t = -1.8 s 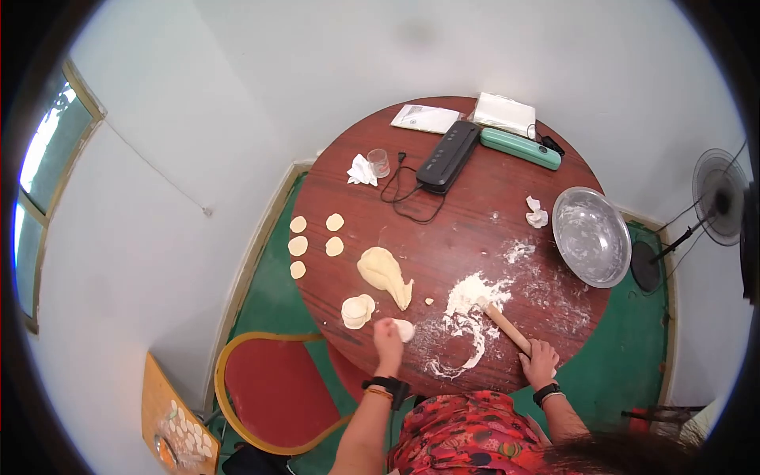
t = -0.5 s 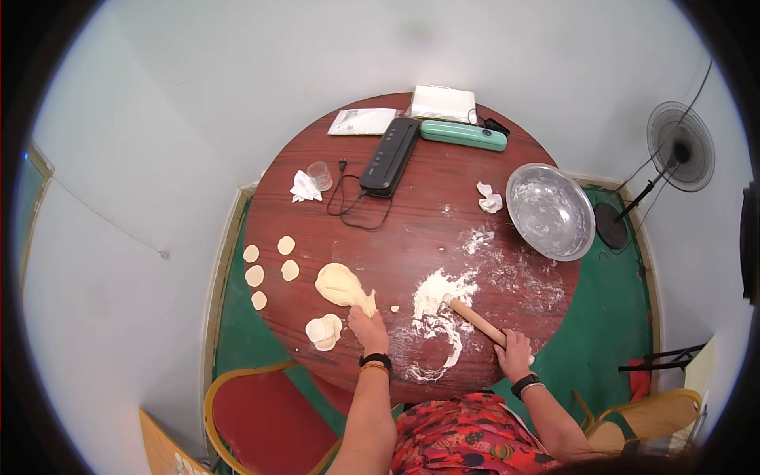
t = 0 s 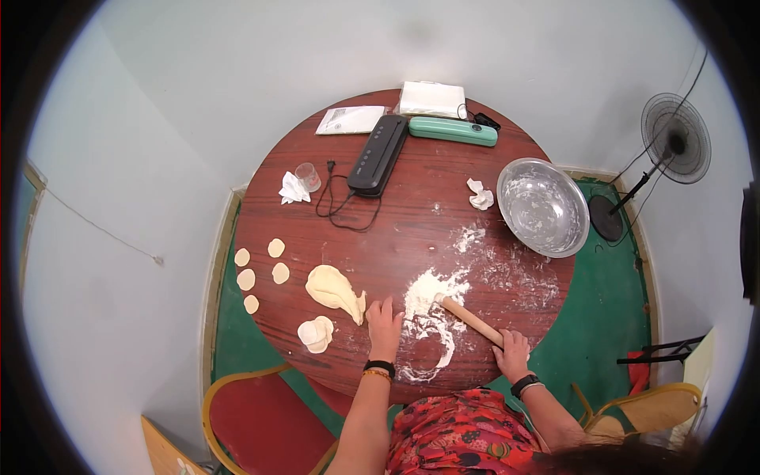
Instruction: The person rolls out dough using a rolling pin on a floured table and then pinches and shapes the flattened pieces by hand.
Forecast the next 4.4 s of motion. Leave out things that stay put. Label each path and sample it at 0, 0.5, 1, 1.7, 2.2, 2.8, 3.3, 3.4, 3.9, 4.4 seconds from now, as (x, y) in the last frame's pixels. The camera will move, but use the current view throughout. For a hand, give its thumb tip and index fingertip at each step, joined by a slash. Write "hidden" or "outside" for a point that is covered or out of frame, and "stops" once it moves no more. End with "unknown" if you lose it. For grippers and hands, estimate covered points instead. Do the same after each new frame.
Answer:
left hand: (394, 312)/(392, 304) (360, 319)/(353, 316) (360, 320)/(353, 318) (350, 317)/(351, 316) (356, 322)/(355, 323) (359, 327)/(357, 322) (361, 325)/(351, 322) (359, 325)/(350, 324) (364, 333)/(356, 330) (360, 333)/(358, 327)

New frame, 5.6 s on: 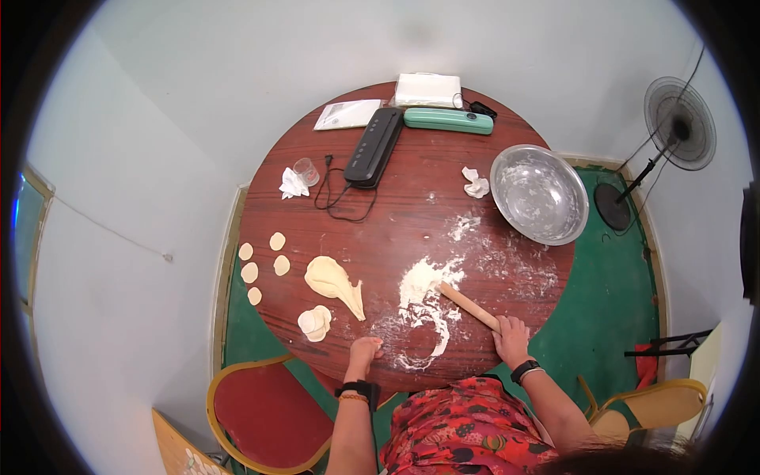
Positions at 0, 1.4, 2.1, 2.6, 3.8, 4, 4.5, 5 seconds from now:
left hand: (376, 341)/(379, 336) (433, 330)/(424, 309) (407, 318)/(435, 303) (401, 318)/(424, 306) (401, 312)/(433, 294) (400, 312)/(431, 298) (437, 329)/(444, 329) (437, 344)/(434, 345)
right hand: (495, 335)/(499, 317) (447, 330)/(453, 294) (422, 345)/(429, 307) (423, 355)/(426, 316) (446, 339)/(443, 311) (444, 345)/(437, 334) (452, 327)/(448, 322) (479, 330)/(476, 325)

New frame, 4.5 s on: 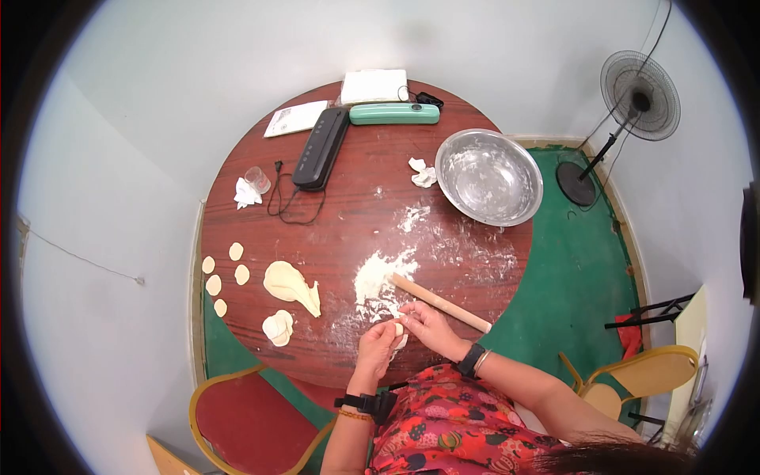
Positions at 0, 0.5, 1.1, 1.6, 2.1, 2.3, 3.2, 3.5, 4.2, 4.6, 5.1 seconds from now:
wooden rolling pin: (442, 304) (442, 304) (444, 302) (442, 301) (440, 312) (424, 337) (424, 321) (423, 319) (435, 307) (430, 333) (431, 328)
left hand: (390, 321)/(399, 322) (398, 337)/(395, 338) (399, 345)/(396, 335) (405, 343)/(400, 332) (378, 334)/(371, 328) (368, 331)/(358, 320) (381, 307)/(367, 290) (376, 305)/(364, 289) (404, 342)/(402, 334) (387, 332)/(379, 319) (395, 325)/(388, 303)
right hand: (404, 318)/(401, 314) (436, 319)/(433, 314) (444, 318)/(446, 306) (455, 317)/(456, 303) (456, 331)/(454, 318) (449, 347)/(443, 336) (441, 322)/(438, 308) (439, 330)/(437, 316) (451, 328)/(455, 316) (447, 344)/(446, 331) (451, 339)/(448, 317)

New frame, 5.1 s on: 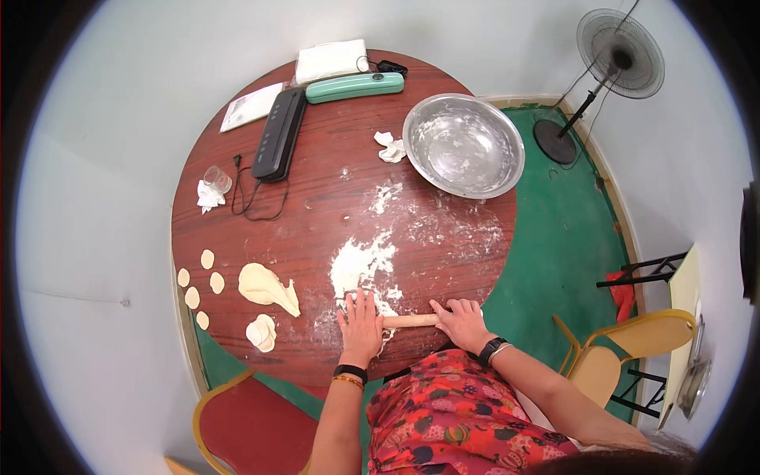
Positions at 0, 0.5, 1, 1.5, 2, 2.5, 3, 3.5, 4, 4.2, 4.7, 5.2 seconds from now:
wooden rolling pin: (417, 321) (419, 310) (421, 325) (415, 306) (400, 314) (417, 307) (420, 317) (411, 326) (408, 312) (409, 314) (416, 303) (420, 314)
small dough piece: (387, 325) (387, 325) (387, 325) (387, 325) (371, 309) (380, 316) (378, 328) (378, 328) (378, 328) (378, 328) (380, 324) (381, 331)
left hand: (379, 317)/(368, 294) (379, 301)/(366, 278) (385, 338)/(370, 316) (373, 308)/(353, 288) (367, 314)/(366, 305) (377, 316)/(375, 312) (348, 331)/(342, 325) (372, 329)/(358, 308) (367, 299)/(349, 277) (353, 313)/(333, 300) (375, 320)/(367, 319) (371, 332)/(365, 328)
right hand: (439, 325)/(434, 303) (436, 316)/(429, 294) (438, 342)/(432, 316) (424, 310)/(419, 287) (412, 326)/(409, 315) (427, 319)/(428, 304) (431, 327)/(430, 314) (425, 329)/(417, 308) (418, 309)/(417, 289) (421, 322)/(418, 307) (428, 317)/(429, 302) (430, 326)/(430, 312)

